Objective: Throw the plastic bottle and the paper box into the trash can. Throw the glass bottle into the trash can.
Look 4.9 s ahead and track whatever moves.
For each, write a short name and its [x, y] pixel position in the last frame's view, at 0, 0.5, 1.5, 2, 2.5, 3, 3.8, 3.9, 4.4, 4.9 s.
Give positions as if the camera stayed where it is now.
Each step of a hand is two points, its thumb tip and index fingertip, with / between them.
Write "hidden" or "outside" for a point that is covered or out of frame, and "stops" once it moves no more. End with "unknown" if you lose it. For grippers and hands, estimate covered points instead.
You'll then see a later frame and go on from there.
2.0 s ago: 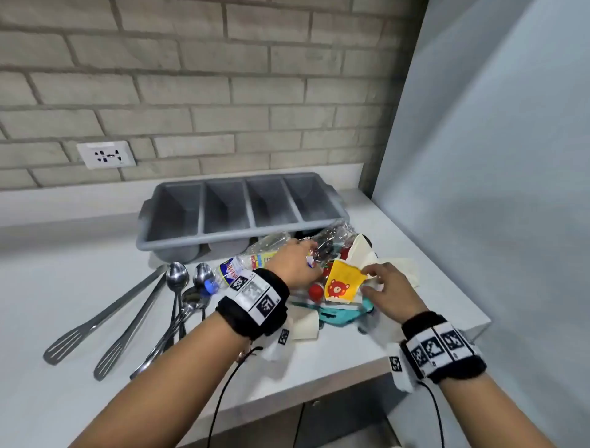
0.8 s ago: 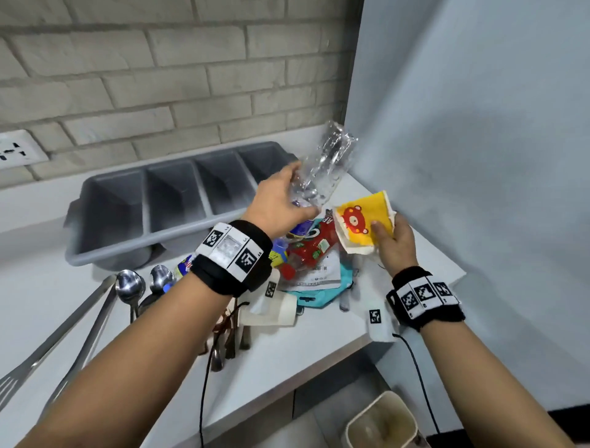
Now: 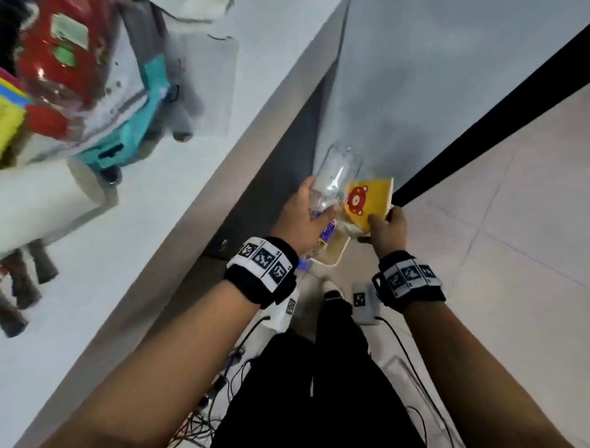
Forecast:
clear plastic bottle with blue cap: [330, 189] [326, 234] [326, 249] stops
yellow paper box with red bear: [368, 202] [343, 237] [330, 232] [330, 232] [330, 232] [330, 232] hidden hidden hidden hidden
red-labelled glass bottle: [63, 51] [63, 51] [63, 51] [63, 51] [102, 18] outside [343, 196] [332, 215] [320, 242] [325, 230]
crumpled white paper: [194, 9] [194, 9] [194, 9] [194, 9] [190, 8] outside [373, 206] [359, 222] [339, 242] [332, 240]
left hand: [338, 208]/[321, 179] [334, 243]/[319, 230] [352, 178]/[349, 170] [174, 67]/[143, 50] [99, 25]/outside outside [357, 191]/[342, 175] [346, 210]/[331, 198] [335, 237]/[321, 230] [345, 211]/[339, 205]
right hand: [366, 218]/[372, 213] [344, 245]/[347, 242] [362, 195]/[356, 187] [290, 32]/[276, 21] [227, 7]/outside outside [379, 212]/[375, 203] [366, 228]/[362, 221] [344, 243]/[338, 237] [356, 218]/[352, 212]

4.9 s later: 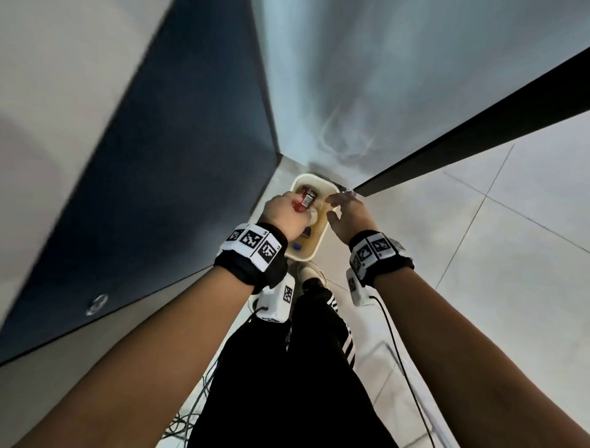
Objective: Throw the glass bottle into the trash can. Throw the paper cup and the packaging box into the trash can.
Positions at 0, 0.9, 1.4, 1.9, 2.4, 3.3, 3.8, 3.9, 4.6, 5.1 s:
yellow package with striped edges: hidden hidden hidden hidden hidden [329, 233] [314, 223] [308, 219] stops

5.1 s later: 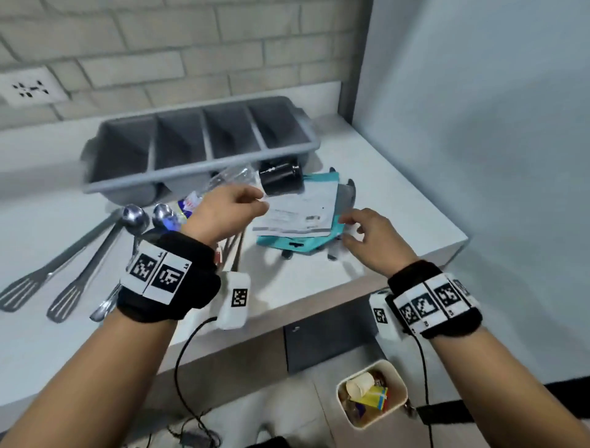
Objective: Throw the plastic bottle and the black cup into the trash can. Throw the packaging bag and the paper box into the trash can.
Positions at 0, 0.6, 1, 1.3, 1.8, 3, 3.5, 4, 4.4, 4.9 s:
clear plastic bottle with blue cap: [221, 185] [220, 189] [222, 192] [227, 176] [356, 192] [371, 381] [375, 382] [363, 385] stops
black cup with white rim: [280, 177] [280, 180] [281, 181] [285, 179] [414, 211] [390, 398] [371, 404] stops
small flattened red paper box: [194, 256] [194, 256] [194, 256] [194, 256] [194, 256] [194, 256] [194, 256] [194, 256] [194, 256] [213, 252]
left hand: [266, 204]/[268, 195] [210, 216]/[206, 178] [199, 216]/[202, 183] [211, 195]/[210, 163] [343, 194]/[345, 184] [374, 391]/[369, 381] [366, 389]/[371, 382] [418, 351]/[424, 349] [346, 255]/[344, 244] [219, 271]/[202, 243]
right hand: [345, 236]/[338, 221] [289, 188]/[282, 160] [293, 188]/[287, 167] [284, 193]/[297, 163] [403, 220]/[435, 203] [382, 399]/[398, 401] [379, 407]/[389, 398] [434, 360]/[436, 347] [409, 267]/[406, 253] [328, 224]/[366, 220]

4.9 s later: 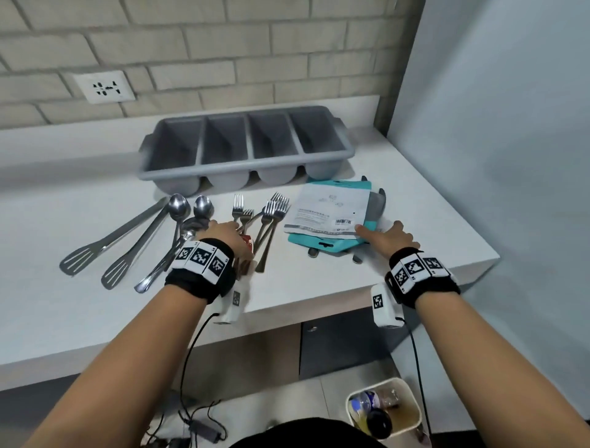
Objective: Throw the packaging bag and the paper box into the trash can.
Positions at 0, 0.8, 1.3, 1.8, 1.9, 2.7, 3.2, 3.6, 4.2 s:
small flattened red paper box: [245, 242] [300, 193] [312, 201] [309, 208] [314, 208] [415, 250] [420, 360] [393, 376] [393, 407]
white and teal packaging bags: [330, 213] [330, 213] [340, 224] [341, 218] [339, 209] [442, 250] [435, 368] [401, 379] [398, 411]
small transparent plastic bag: hidden hidden [371, 266] [374, 264] [376, 263] [487, 350] outside [426, 433] [405, 418]
left hand: [249, 260]/[235, 233] [308, 207]/[296, 217] [313, 229]/[307, 226] [323, 217]/[310, 218] [325, 213]/[317, 216] [418, 261]/[422, 241] [415, 368]/[418, 359] [390, 379]/[393, 369] [386, 405]/[392, 404]
right hand: [356, 227]/[394, 227] [361, 231]/[386, 231] [387, 232]/[387, 235] [369, 234]/[370, 227] [370, 231]/[372, 221] [499, 339]/[512, 322] outside/[478, 442] [439, 445]/[447, 438] [395, 417]/[410, 416]

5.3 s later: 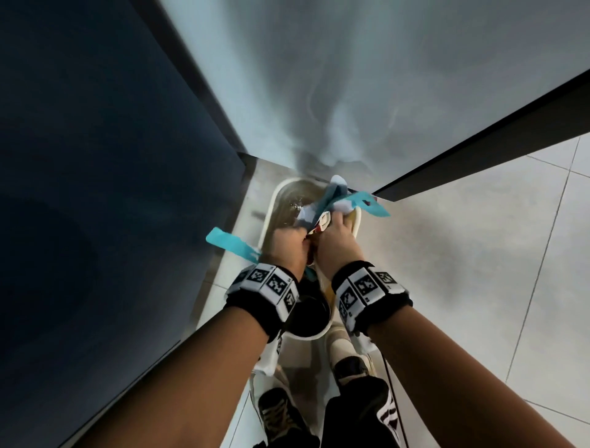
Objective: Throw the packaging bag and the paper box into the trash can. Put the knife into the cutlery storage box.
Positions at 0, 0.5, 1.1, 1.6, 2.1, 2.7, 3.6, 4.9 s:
white and teal packaging bags: [318, 214] [334, 215] [327, 211] [323, 228] stops
left hand: [306, 235]/[300, 237] [324, 244]/[312, 236] [299, 240]/[309, 226] [310, 242]/[319, 218] unknown
right hand: [316, 240]/[317, 223] [329, 249]/[329, 228] [324, 243]/[307, 225] [399, 292]/[361, 268] unknown

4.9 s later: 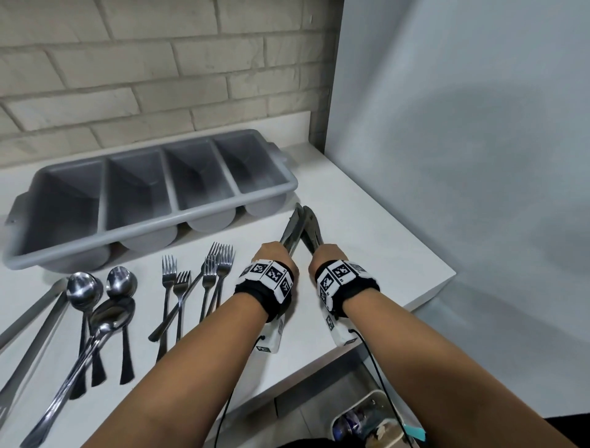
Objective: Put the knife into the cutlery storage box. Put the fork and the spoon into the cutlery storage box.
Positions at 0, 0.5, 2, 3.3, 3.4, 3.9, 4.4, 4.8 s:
bunch of table knives: [291, 233] [294, 239] [77, 225] [70, 219] stops
bunch of table knives: [313, 233] [309, 231] [151, 195] [82, 218] stops
bunch of metal forks: [215, 277] [215, 277] [215, 277] [215, 277] [215, 277] [215, 277] [211, 289] [217, 285]
left hand: [288, 271]/[282, 267] [278, 271]/[277, 264] [80, 234]/[91, 227] [57, 221]/[72, 217] [54, 221]/[68, 212] [29, 280]/[30, 270] [25, 400]/outside [18, 395]/outside
right hand: [320, 264]/[322, 263] [316, 263]/[317, 263] [131, 228]/[129, 225] [67, 212]/[74, 212] [64, 216]/[69, 215] [148, 259]/[160, 261] [153, 335]/[211, 291] [194, 309]/[209, 301]

